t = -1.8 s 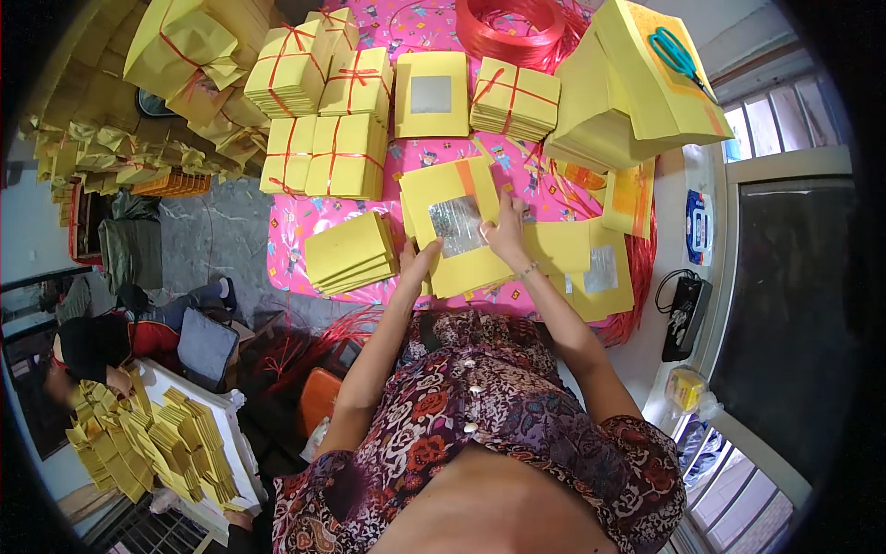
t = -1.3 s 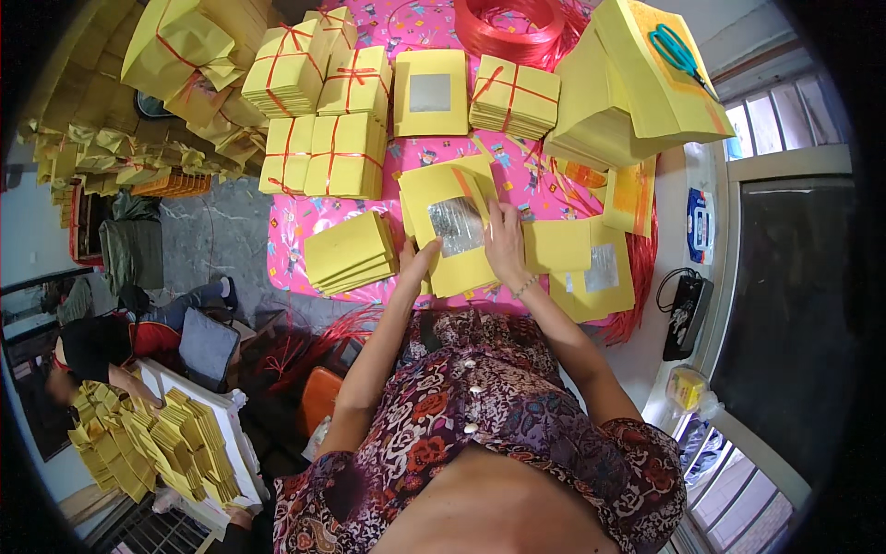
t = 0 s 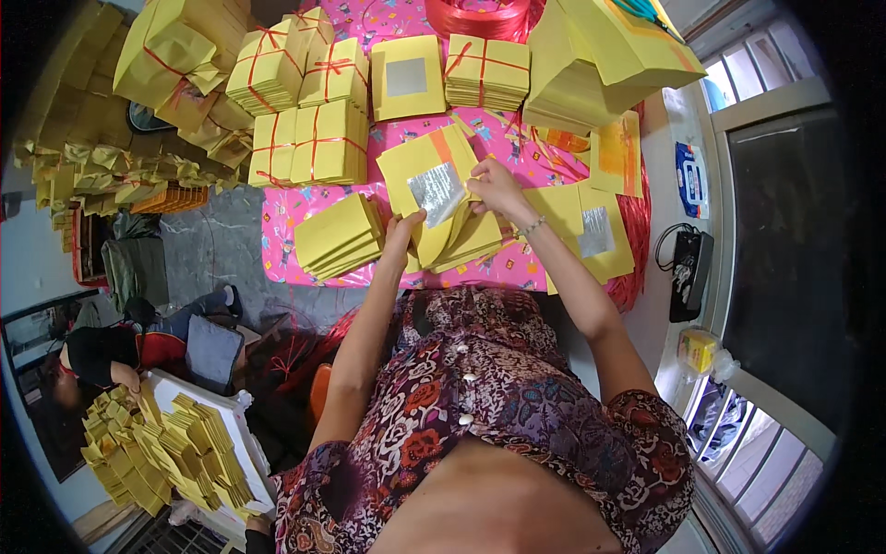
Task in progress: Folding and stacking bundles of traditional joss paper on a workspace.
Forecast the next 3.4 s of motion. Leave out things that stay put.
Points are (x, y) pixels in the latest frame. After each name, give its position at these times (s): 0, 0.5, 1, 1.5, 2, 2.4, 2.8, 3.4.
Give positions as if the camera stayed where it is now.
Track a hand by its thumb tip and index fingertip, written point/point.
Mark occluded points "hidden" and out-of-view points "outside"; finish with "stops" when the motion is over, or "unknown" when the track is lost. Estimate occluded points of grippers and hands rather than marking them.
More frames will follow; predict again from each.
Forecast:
left hand: (422, 212)/(416, 211) (422, 212)/(421, 210) (422, 211)/(421, 212) (422, 212)/(422, 213) (421, 212)/(419, 213) (422, 210)/(415, 213) (421, 210)/(409, 211) (418, 214)/(361, 187)
right hand: (464, 183)/(473, 177) (463, 225)/(465, 204) (465, 199)/(480, 195) (473, 202)/(488, 198) (494, 219)/(495, 209) (486, 199)/(490, 200) (488, 204)/(497, 191) (499, 208)/(493, 192)

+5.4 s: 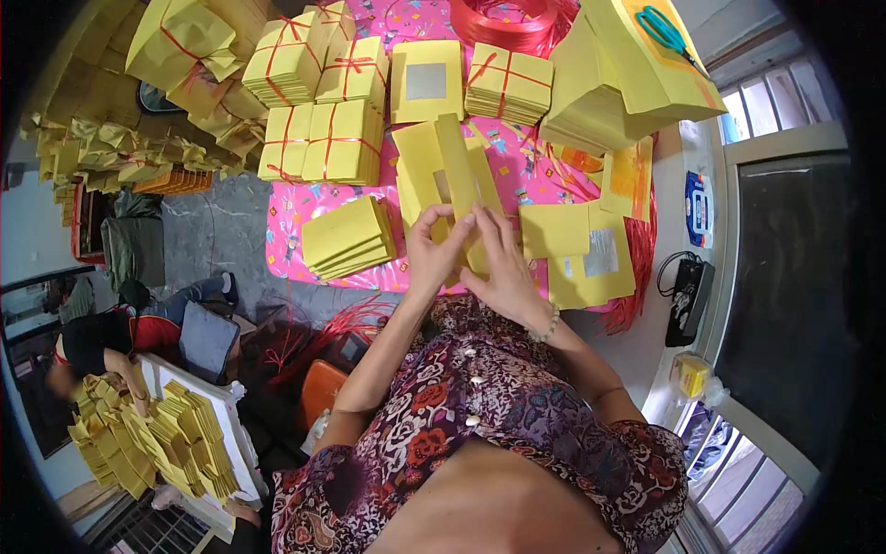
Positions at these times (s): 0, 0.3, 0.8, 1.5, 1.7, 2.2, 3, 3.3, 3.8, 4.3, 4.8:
bundle of yellow joss paper: (461, 194) (458, 187) (449, 186) (452, 180) (451, 180) (451, 181) (453, 180) (453, 177) (423, 216) (388, 239) (406, 236)
left hand: (467, 219)/(462, 213) (465, 213)/(468, 212) (468, 210)/(471, 215) (474, 206)/(476, 214) (476, 205)/(477, 214) (476, 202)/(477, 216) (480, 202)/(477, 220) (486, 202)/(479, 211) (408, 239)/(383, 207) (382, 242)/(379, 215) (393, 250)/(386, 212)
right hand: (466, 269)/(481, 205) (460, 262)/(493, 192) (469, 259)/(489, 189) (492, 239)/(488, 187) (492, 238)/(485, 185) (480, 244)/(487, 184) (486, 240)/(489, 191) (490, 239)/(483, 190) (480, 221)/(477, 202) (485, 224)/(502, 199) (475, 239)/(476, 229)

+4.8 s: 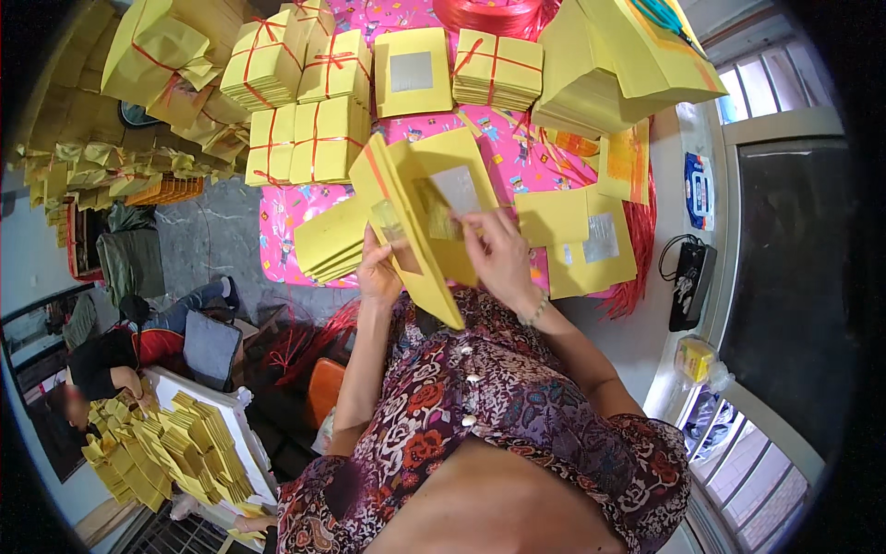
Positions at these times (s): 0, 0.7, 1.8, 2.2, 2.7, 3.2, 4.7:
bundle of yellow joss paper: (400, 233) (404, 247) (374, 254) (385, 251) (410, 205) (461, 202) (450, 213)
yellow joss paper sheet with silver foil: (435, 212) (449, 199) (449, 199) hidden hidden hidden hidden
yellow joss paper with silver foil and orange stripe: hidden hidden (438, 208) (428, 158) stops
left hand: (388, 249)/(378, 209) (391, 238)/(395, 219) (364, 246)/(373, 221) (365, 247)/(371, 217) (390, 224)/(378, 192) (437, 211)/(421, 184) (427, 219)/(428, 197)
right hand: (471, 233)/(471, 222) (440, 261)/(433, 251) (479, 228)/(483, 220) (418, 294)/(419, 286) (449, 244)/(454, 216) (491, 202)/(499, 181) (503, 221)/(494, 201)

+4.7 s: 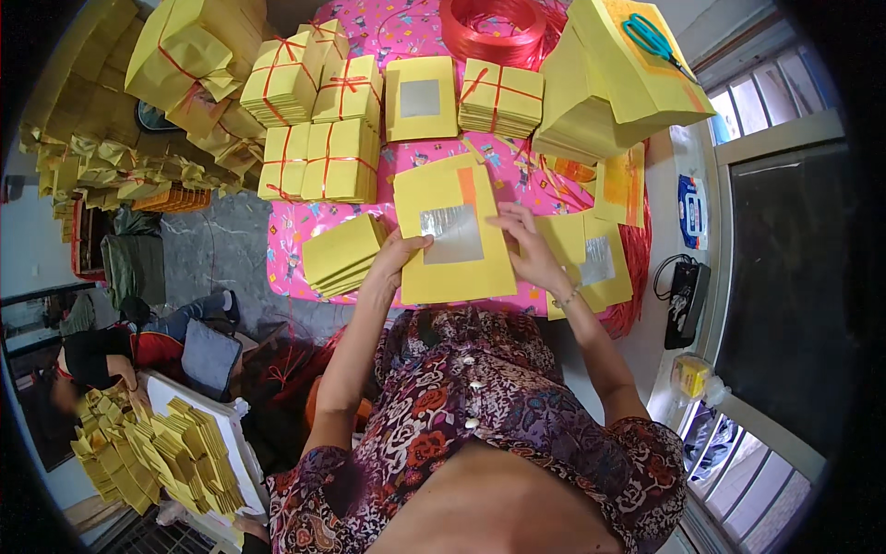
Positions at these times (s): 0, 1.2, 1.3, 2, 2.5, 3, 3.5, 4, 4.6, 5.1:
bundle of yellow joss paper: (453, 234) (464, 211) (466, 214) (471, 234) (470, 234) (464, 230) (468, 222) (474, 221) (475, 220) (475, 232)
left hand: (431, 240)/(431, 219) (442, 229)/(435, 216) (445, 232)/(430, 216) (453, 221)/(447, 203) (463, 239)/(457, 226) (467, 234)/(459, 216) (464, 231)/(459, 217) (469, 214)/(454, 192) (467, 210)/(444, 178) (463, 232)/(458, 222)
right hand: (502, 242)/(494, 223) (485, 224)/(484, 212) (482, 225)/(486, 205) (482, 255)/(482, 227) (481, 245)/(485, 221) (479, 228)/(476, 217) (489, 217)/(492, 189) (490, 228)/(499, 207) (484, 234)/(501, 209) (479, 241)/(485, 223)

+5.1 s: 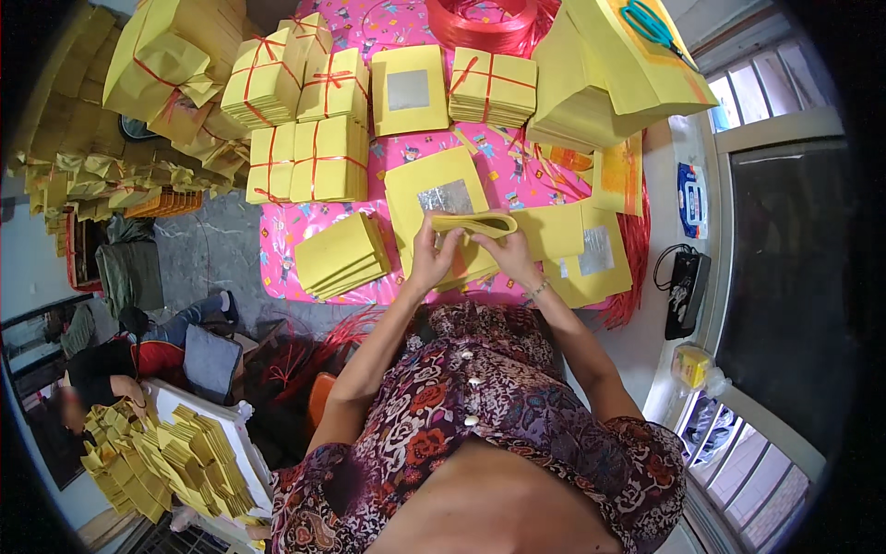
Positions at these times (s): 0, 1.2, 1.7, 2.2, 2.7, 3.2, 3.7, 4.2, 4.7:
bundle of yellow joss paper: (471, 227) (483, 252) (476, 248) (476, 247) (472, 237) (495, 271) (557, 222) (554, 234) (554, 234)
left hand: (458, 229)/(452, 218) (469, 225)/(457, 197) (460, 217)/(451, 193) (454, 214)/(445, 193) (443, 209)/(430, 192) (473, 241)/(470, 214) (437, 215)/(436, 203) (454, 278)/(449, 253) (448, 280)/(450, 254)
right hand: (474, 236)/(480, 217) (507, 208)/(497, 206) (499, 224)/(491, 234) (490, 244)/(486, 260) (490, 261)/(482, 274) (514, 240)/(508, 240) (580, 229)/(578, 224) (577, 238)/(584, 231) (504, 264)/(500, 249)

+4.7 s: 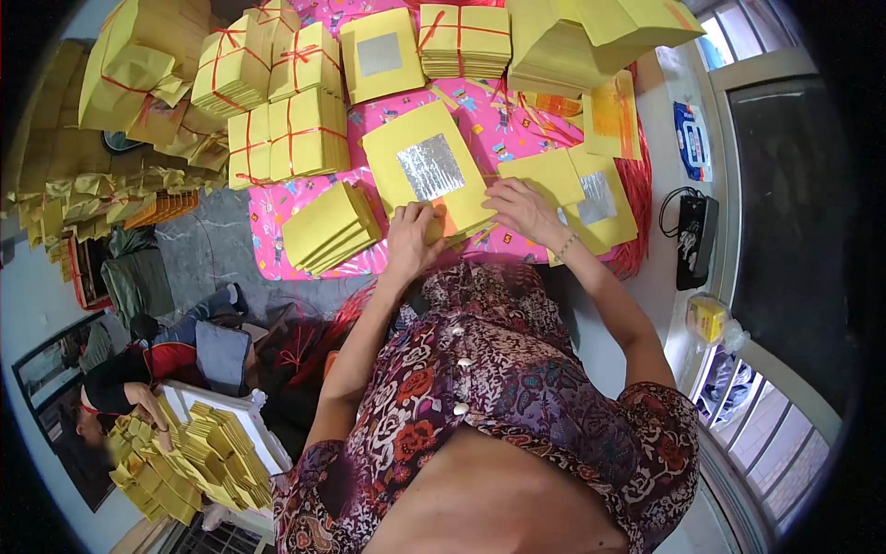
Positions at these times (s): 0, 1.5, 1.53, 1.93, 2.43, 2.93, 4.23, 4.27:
yellow joss paper with silver foil and orange stripe: (429, 168) (419, 173) (420, 173) (421, 172) (421, 171) (408, 165) (380, 139) (381, 140)
left hand: (440, 241)/(438, 213) (419, 213)/(422, 215) (419, 212)/(422, 214) (418, 213)/(422, 216) (420, 213)/(423, 215) (423, 211)/(419, 206) (455, 188)/(437, 144) (456, 188)/(438, 145)
right hand: (496, 218)/(490, 203) (480, 217)/(477, 169) (481, 220)/(476, 171) (481, 218)/(482, 200) (494, 216)/(494, 196) (473, 181)/(479, 170) (414, 133)/(402, 120) (414, 133)/(402, 120)

